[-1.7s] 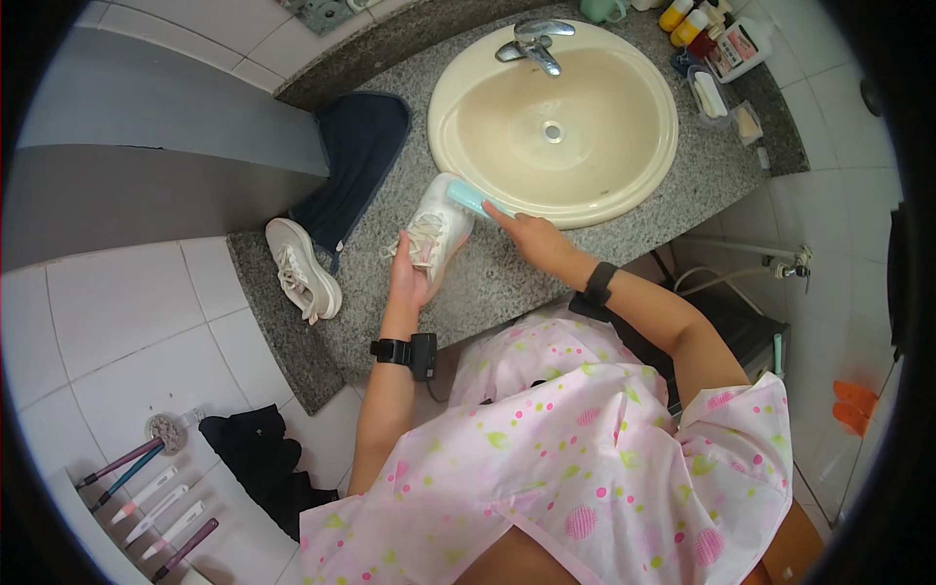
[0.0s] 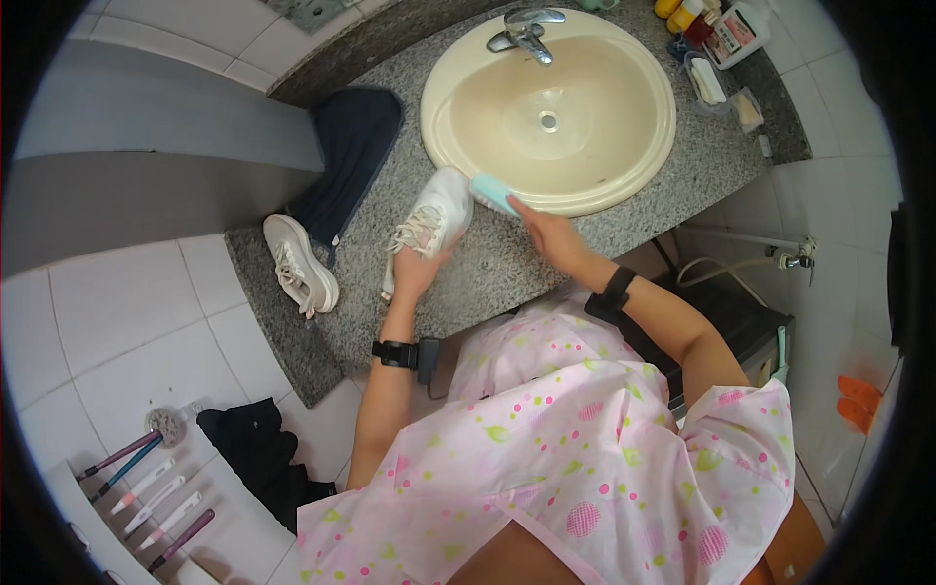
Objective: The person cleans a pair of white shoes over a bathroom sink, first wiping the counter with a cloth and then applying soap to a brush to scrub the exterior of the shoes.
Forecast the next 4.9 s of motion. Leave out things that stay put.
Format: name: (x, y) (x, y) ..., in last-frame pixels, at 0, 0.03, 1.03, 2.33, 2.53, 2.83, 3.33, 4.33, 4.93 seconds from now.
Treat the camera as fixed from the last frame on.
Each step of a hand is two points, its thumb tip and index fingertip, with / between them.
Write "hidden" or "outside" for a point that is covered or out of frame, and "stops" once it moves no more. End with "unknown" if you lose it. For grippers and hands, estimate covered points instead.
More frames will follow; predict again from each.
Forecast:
light blue scrub brush: (507, 200) (513, 193) (479, 197) (462, 230) (463, 220) (451, 251) (454, 246) (465, 223) (456, 251)
left hand: (438, 240)/(429, 221) (442, 246)/(431, 224) (423, 244)/(416, 223) (412, 230)/(410, 216) (406, 227)/(405, 220) (409, 228)/(410, 219) (409, 233)/(412, 220) (411, 231)/(417, 217) (416, 235)/(421, 221)
right hand: (531, 228)/(513, 198) (534, 220)/(520, 188) (522, 222)/(486, 191) (506, 255)/(467, 231) (507, 246)/(466, 220) (502, 250)/(463, 224) (500, 255)/(461, 235) (501, 247)/(462, 225) (499, 267)/(461, 250)

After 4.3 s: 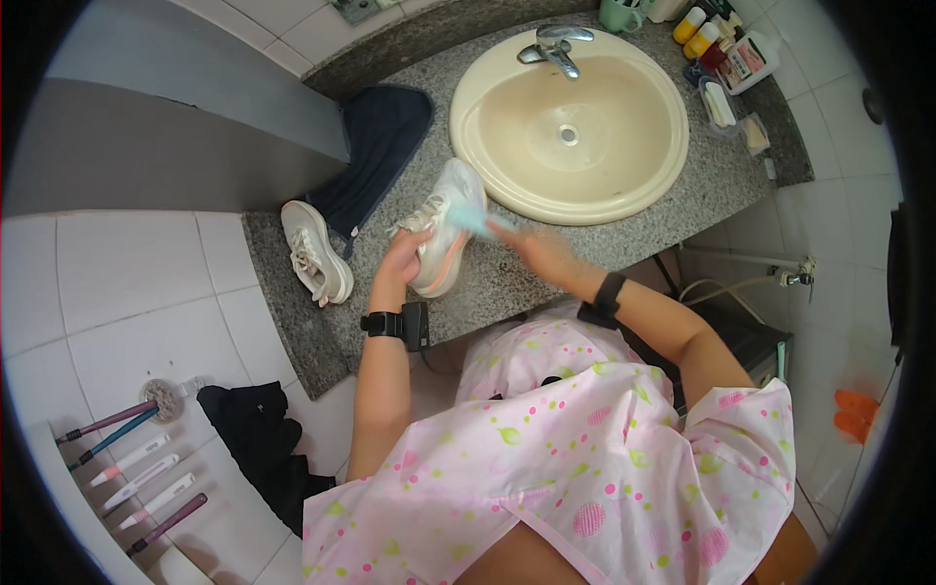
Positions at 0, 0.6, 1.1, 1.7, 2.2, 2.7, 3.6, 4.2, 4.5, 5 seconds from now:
light blue scrub brush: (487, 224) (476, 251) (480, 253) (497, 218) (493, 212) (492, 212) (516, 194) (505, 189) (505, 205) (493, 178)
right hand: (520, 250)/(484, 226) (517, 269)/(482, 250) (523, 267)/(489, 244) (526, 252)/(496, 230) (520, 244)/(492, 220) (524, 241)/(495, 216) (551, 226)/(521, 200) (541, 209)/(513, 183) (542, 227)/(511, 205) (523, 196)/(498, 173)

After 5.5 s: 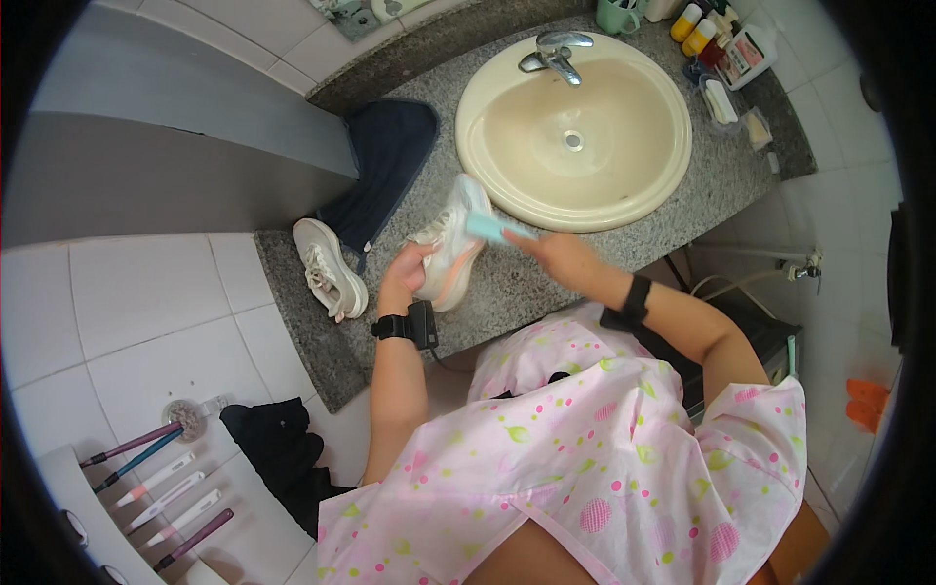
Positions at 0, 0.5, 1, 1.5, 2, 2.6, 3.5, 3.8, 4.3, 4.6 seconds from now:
light blue scrub brush: (503, 231) (500, 228) (497, 179) (503, 216) (508, 230) (486, 195) (475, 250) (480, 224) (486, 215) (496, 210)
right hand: (540, 252)/(510, 232) (537, 245)/(508, 223) (524, 197)/(501, 173) (538, 242)/(507, 217) (536, 249)/(514, 226) (520, 227)/(491, 199) (513, 264)/(481, 245) (513, 256)/(480, 236) (516, 246)/(488, 224) (532, 232)/(506, 203)

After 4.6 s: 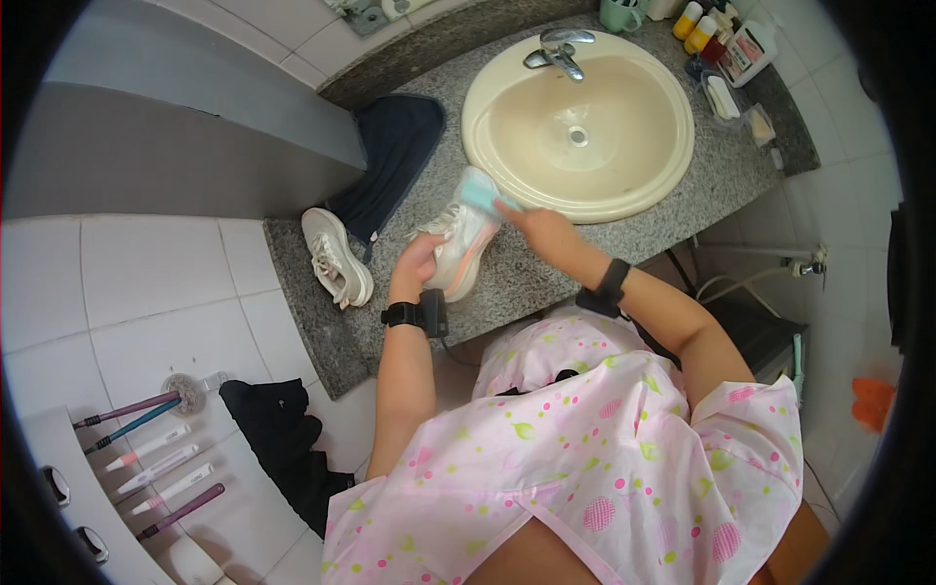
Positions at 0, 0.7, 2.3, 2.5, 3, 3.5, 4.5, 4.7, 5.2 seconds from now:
white sneaker with peach trim: (464, 234) (461, 238) (460, 255) (460, 254) (471, 252) (484, 251) (466, 238) stops
light blue scrub brush: (496, 202) (504, 210) (492, 264) (494, 245) (502, 221) (512, 220) (505, 238) (508, 218) (501, 216)
left hand: (449, 235)/(458, 226) (445, 238)/(454, 227) (444, 256)/(456, 253) (444, 256)/(456, 252) (454, 255)/(461, 244) (471, 259)/(472, 238) (450, 241)/(452, 224) stops
right hand: (531, 223)/(505, 195) (535, 224)/(505, 199) (537, 267)/(498, 254) (535, 267)/(496, 250) (543, 246)/(509, 224) (551, 252)/(516, 226) (550, 259)/(513, 240) (546, 246)/(512, 223) (540, 237)/(506, 217)

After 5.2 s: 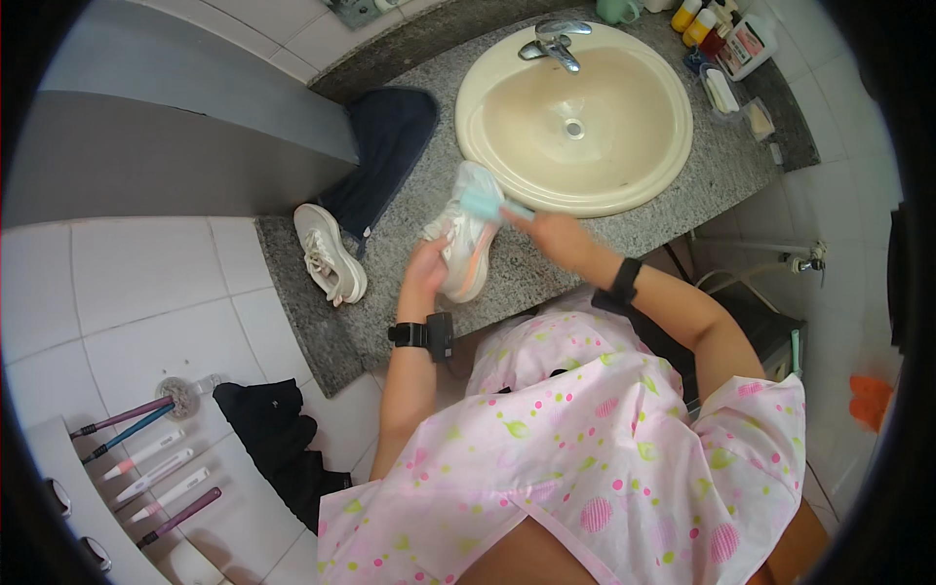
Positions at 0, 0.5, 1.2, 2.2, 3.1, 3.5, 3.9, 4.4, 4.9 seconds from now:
light blue scrub brush: (497, 208) (496, 212) (496, 196) (568, 155) (581, 179) (520, 189) (496, 200) (479, 211) (491, 180)
left hand: (450, 234)/(454, 217) (453, 234)/(456, 216) (451, 232)/(455, 213) (468, 254)/(460, 235) (417, 266)/(392, 232) (454, 275)/(420, 229) (454, 266)/(415, 227) (456, 263)/(422, 235) (455, 265)/(422, 236)
right hand: (536, 230)/(503, 209) (536, 232)/(501, 211) (534, 215)/(506, 187) (581, 172)/(570, 144) (588, 186)/(561, 184) (537, 209)/(524, 180) (537, 225)/(504, 197) (525, 229)/(486, 206) (520, 211)/(498, 173)

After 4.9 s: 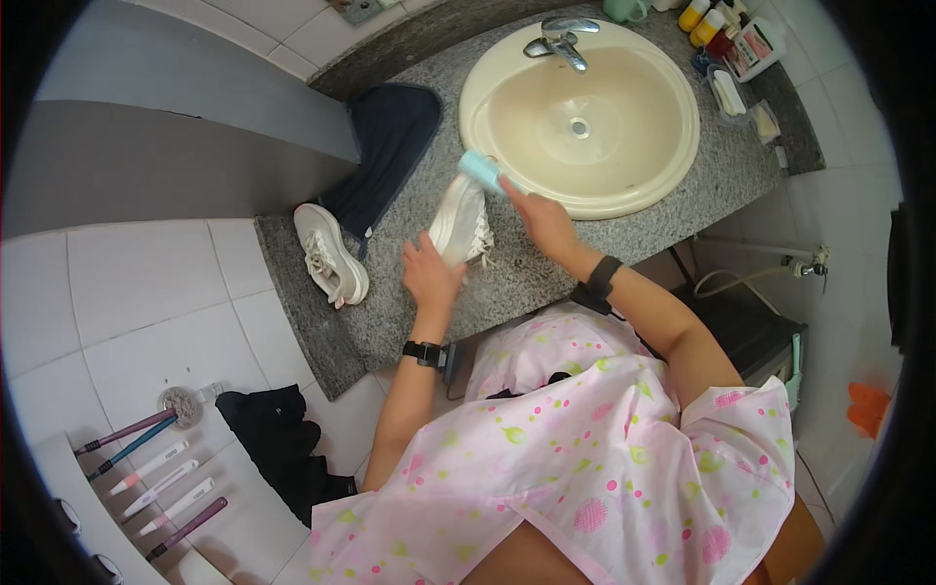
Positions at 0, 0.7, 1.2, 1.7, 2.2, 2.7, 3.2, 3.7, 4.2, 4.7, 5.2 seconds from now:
white sneaker with peach trim: (461, 219) (461, 217) (457, 220) (458, 223) (465, 208) (463, 210) (463, 210) (464, 206) (458, 209) (460, 207) (464, 199)
light blue scrub brush: (497, 180) (501, 165) (499, 179) (509, 183) (495, 202) (498, 160) (491, 199) (494, 163) (486, 189) (494, 178) (496, 161)
left hand: (459, 265)/(425, 236) (460, 266)/(426, 238) (456, 265)/(425, 239) (452, 269)/(421, 236) (465, 256)/(432, 198) stops
right hand: (526, 212)/(504, 174) (519, 199)/(496, 169) (518, 202)/(505, 173) (517, 207)/(515, 174) (504, 228)/(502, 190) (495, 186)/(505, 148) (491, 218)/(499, 180) (487, 189)/(501, 153) (482, 206)/(495, 173) (486, 200)/(502, 167) (487, 180)/(504, 151)

